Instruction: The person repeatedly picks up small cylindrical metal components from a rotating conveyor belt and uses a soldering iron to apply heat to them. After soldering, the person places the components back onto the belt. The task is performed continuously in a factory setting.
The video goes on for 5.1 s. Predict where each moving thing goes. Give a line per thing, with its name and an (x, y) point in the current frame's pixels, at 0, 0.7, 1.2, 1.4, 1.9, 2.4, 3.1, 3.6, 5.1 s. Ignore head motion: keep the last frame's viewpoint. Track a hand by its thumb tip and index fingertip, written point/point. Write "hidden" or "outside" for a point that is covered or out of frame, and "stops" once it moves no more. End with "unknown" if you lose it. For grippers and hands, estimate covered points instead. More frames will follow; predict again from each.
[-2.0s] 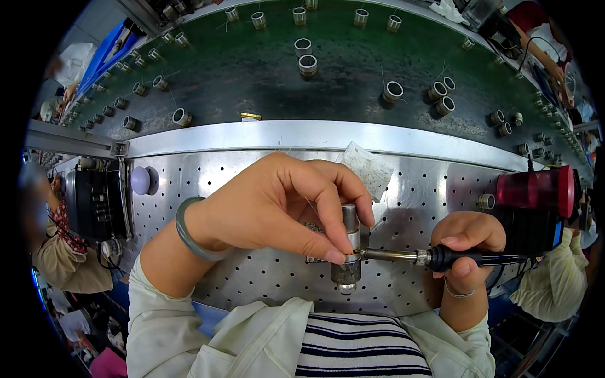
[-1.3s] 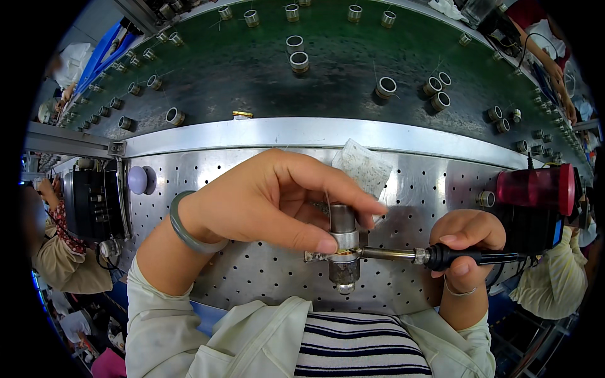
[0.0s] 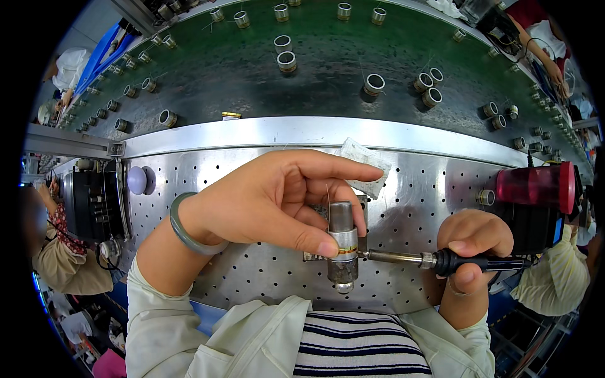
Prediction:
black-handled soldering iron: (446, 262) (443, 250) (444, 249) (444, 249) (445, 255) (447, 252) (452, 251) (453, 254) (467, 243)
small metal cylinder with wire leads: (343, 244) (347, 241) (349, 240) (352, 239) (356, 239) (359, 238) (362, 237) (365, 235) (147, 78)
left hand: (338, 257)/(376, 173) (339, 247)/(369, 172) (341, 245)/(371, 170) (342, 243)/(374, 170) (349, 246)/(377, 170) (351, 247)/(380, 169) (352, 237)/(382, 174) (357, 243)/(387, 172) (188, 64)/(183, 47)
right hand: (448, 275)/(456, 244) (452, 265)/(456, 234) (452, 262)/(454, 234) (453, 261)/(454, 234) (445, 268)/(454, 240) (451, 264)/(458, 234) (459, 262)/(464, 235) (453, 269)/(463, 238) (485, 248)/(478, 227)

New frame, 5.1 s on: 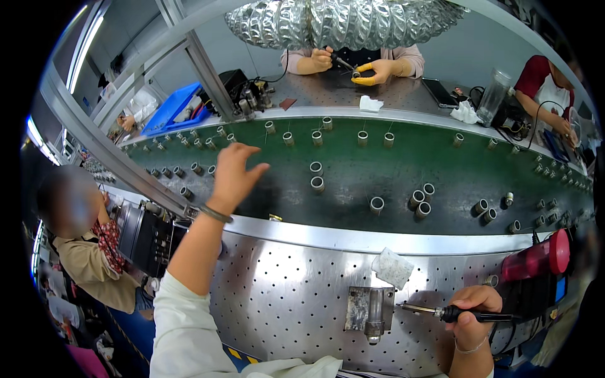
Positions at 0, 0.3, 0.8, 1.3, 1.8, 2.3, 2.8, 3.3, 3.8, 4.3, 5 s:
black-handled soldering iron: (452, 314) (449, 313) (448, 315) (448, 315) (448, 314) (447, 317) (452, 314) (449, 312) (442, 319) stops
small metal cylinder with wire leads: (316, 168) (307, 170) (251, 168) stops
small metal cylinder with wire leads: (318, 183) (318, 183) (318, 183) (318, 183) (307, 184) (305, 214) (307, 217) stops
small metal cylinder with wire leads: (376, 205) (376, 205) (376, 205) (376, 205) (376, 205) (376, 205) (371, 217) (382, 307) (383, 306) (385, 304) (388, 304)
left hand: (262, 166)/(260, 151) (303, 177)/(320, 165) (248, 170)/(247, 151) (234, 167)/(232, 152) (309, 193)/(312, 173) (309, 221)/(308, 198) (362, 223)/(369, 208) (373, 307)/(393, 287) (371, 316)/(382, 299) (373, 321)/(376, 309) (374, 323)/(379, 312)
right hand: (462, 315)/(463, 303) (460, 314)/(461, 303) (459, 318)/(459, 305) (455, 317)/(457, 305) (456, 316)/(457, 304) (455, 320)/(457, 307) (459, 316)/(460, 305) (457, 316)/(458, 304) (450, 324)/(452, 309) (446, 330)/(451, 310) (448, 330)/(453, 308)

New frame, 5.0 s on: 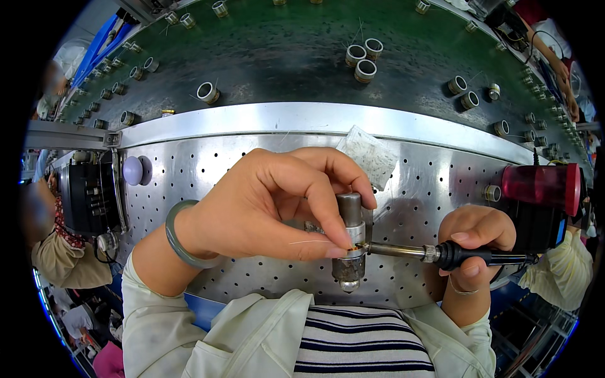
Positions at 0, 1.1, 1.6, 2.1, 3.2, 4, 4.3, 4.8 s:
black-handled soldering iron: (449, 255) (468, 250) (460, 250) (461, 254) (471, 253) (476, 241) (485, 242) (490, 246)
small metal cylinder with wire leads: (354, 238) (359, 238) (360, 238) (365, 238) (376, 237) (179, 48) stops
small metal cylinder with wire leads: (354, 55) (354, 55) (354, 55) (354, 55) (354, 55) (354, 55) (339, 35) (331, 43)
left hand: (334, 261)/(339, 244) (342, 244)/(376, 160) (348, 244)/(374, 162) (356, 248)/(384, 167) (371, 247)/(396, 164) (269, 42)/(272, 12) (321, 61)/(334, 41) (319, 71)/(316, 49)
right hand: (454, 272)/(462, 236) (484, 261)/(484, 232) (469, 267)/(475, 234) (465, 271)/(473, 235) (479, 268)/(482, 236) (485, 247)/(486, 230) (494, 246)/(495, 228) (499, 253)/(498, 232)

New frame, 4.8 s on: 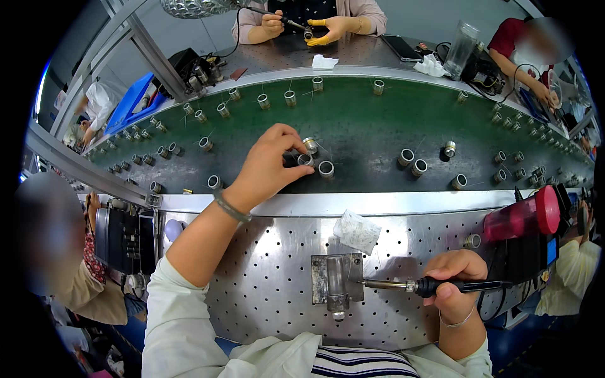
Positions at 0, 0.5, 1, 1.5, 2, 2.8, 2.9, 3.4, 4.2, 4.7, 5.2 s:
black-handled soldering iron: (429, 286) (427, 281) (422, 290) (422, 290) (423, 289) (428, 291) (429, 290) (441, 285) stops
small metal cylinder with wire leads: (305, 162) (338, 257) (342, 280) (347, 280) (350, 280) (355, 281) (356, 280) (359, 282) (366, 282) (369, 282) (373, 281)
left hand: (307, 171)/(303, 154) (334, 264)/(343, 246) (332, 286)/(348, 255) (338, 294)/(341, 279) (340, 297)/(340, 283) (354, 285)/(375, 233) (357, 287)/(376, 232) (350, 287)/(375, 229) (359, 288)/(376, 232) (362, 288)/(379, 232) (369, 288)/(383, 232)
right hand: (437, 290)/(438, 275) (440, 281)/(437, 269) (431, 294)/(432, 279) (430, 298)/(432, 278) (431, 299)/(434, 276) (431, 302)/(434, 278) (433, 301)/(436, 278) (451, 294)/(451, 270) (447, 292)/(449, 271) (445, 295)/(449, 273) (448, 297)/(452, 274)

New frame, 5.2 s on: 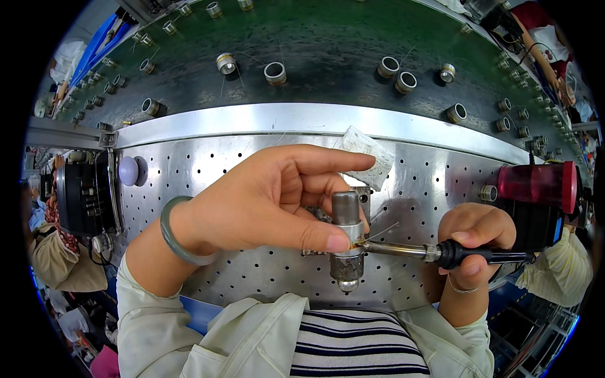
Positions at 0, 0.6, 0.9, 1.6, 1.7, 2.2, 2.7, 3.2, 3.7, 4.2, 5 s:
black-handled soldering iron: (450, 253) (450, 252) (452, 253) (455, 253) (455, 255) (463, 252) (485, 242) (476, 236) (483, 237) stops
small metal cylinder with wire leads: (350, 237) (355, 237) (357, 237) (363, 237) (363, 237) (374, 237) (199, 42) (165, 59) stops
small metal cylinder with wire leads: (226, 63) (226, 63) (226, 63) (226, 63) (226, 63) (226, 63) (226, 63) (212, 59) (355, 176) (375, 186) (381, 236)
left hand: (344, 247)/(367, 162) (349, 246)/(369, 160) (353, 247)/(372, 160) (356, 247)/(377, 162) (358, 246)/(377, 161) (369, 247)/(390, 162) (210, 57)/(208, 34) (221, 80)/(233, 55) (345, 150)/(362, 151) (382, 152)/(395, 172) (388, 235)/(399, 168)
right hand: (458, 270)/(465, 237) (456, 267)/(464, 232) (455, 268)/(463, 234) (458, 274)/(467, 237) (456, 275)/(466, 238) (473, 266)/(477, 233) (503, 247)/(493, 225) (494, 240)/(486, 221) (500, 240)/(490, 222) (503, 245)/(490, 226) (495, 249)/(490, 224)

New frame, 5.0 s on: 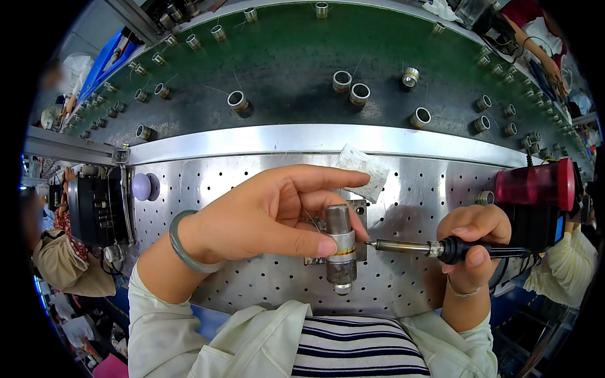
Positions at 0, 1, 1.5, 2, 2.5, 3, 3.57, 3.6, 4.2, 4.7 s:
black-handled soldering iron: (452, 249) (445, 258) (447, 258) (449, 258) (458, 253) (458, 252) (457, 255) (458, 255) (461, 251) (483, 236)
small metal cylinder with wire leads: (341, 246) (355, 243) (359, 244) (358, 244) (359, 245) (363, 244) (368, 243) (368, 243) (375, 240) (213, 60)
left hand: (340, 245)/(365, 181) (340, 264)/(339, 247) (338, 257)/(351, 242) (353, 252)/(378, 177) (345, 250)/(370, 170) (356, 253)/(377, 168) (361, 253)/(380, 168) (362, 252)/(380, 168) (373, 246)/(385, 167) (227, 72)/(221, 47)
right hand: (468, 258)/(464, 232) (451, 274)/(456, 241) (449, 275)/(456, 239) (449, 273)/(459, 241) (468, 266)/(471, 235) (470, 264)/(471, 234) (457, 273)/(467, 238) (458, 272)/(467, 238) (466, 268)/(470, 234) (502, 237)/(492, 218)

